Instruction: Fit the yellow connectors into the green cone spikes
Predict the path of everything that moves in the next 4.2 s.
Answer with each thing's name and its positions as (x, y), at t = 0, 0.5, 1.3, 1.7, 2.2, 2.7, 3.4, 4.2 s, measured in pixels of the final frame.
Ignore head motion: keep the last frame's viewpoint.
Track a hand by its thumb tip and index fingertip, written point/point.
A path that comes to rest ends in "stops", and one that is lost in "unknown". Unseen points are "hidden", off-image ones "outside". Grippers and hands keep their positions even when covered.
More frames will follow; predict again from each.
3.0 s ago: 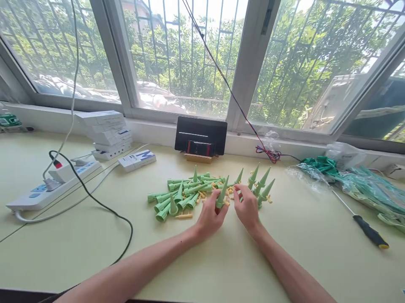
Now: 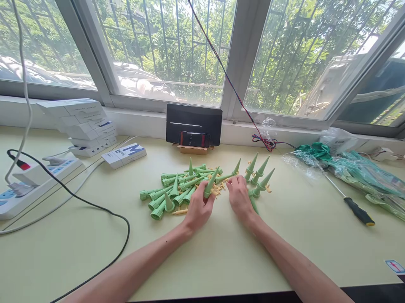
small yellow connector: (228, 181) (223, 189) (223, 188) (221, 190) stops
left hand: (214, 193)/(214, 190) (215, 189)/(215, 185) (213, 185)/(213, 189) (215, 186)/(214, 192) (216, 187)/(216, 192) (217, 187)/(217, 192) (217, 188)/(217, 192) (219, 190)/(219, 191)
right hand: (230, 183)/(227, 188) (227, 193)/(223, 195) (226, 190)/(222, 189) (223, 193)/(221, 190) (221, 193)/(220, 191) (221, 193)/(219, 192) (221, 193)/(218, 192) (222, 191)/(220, 196)

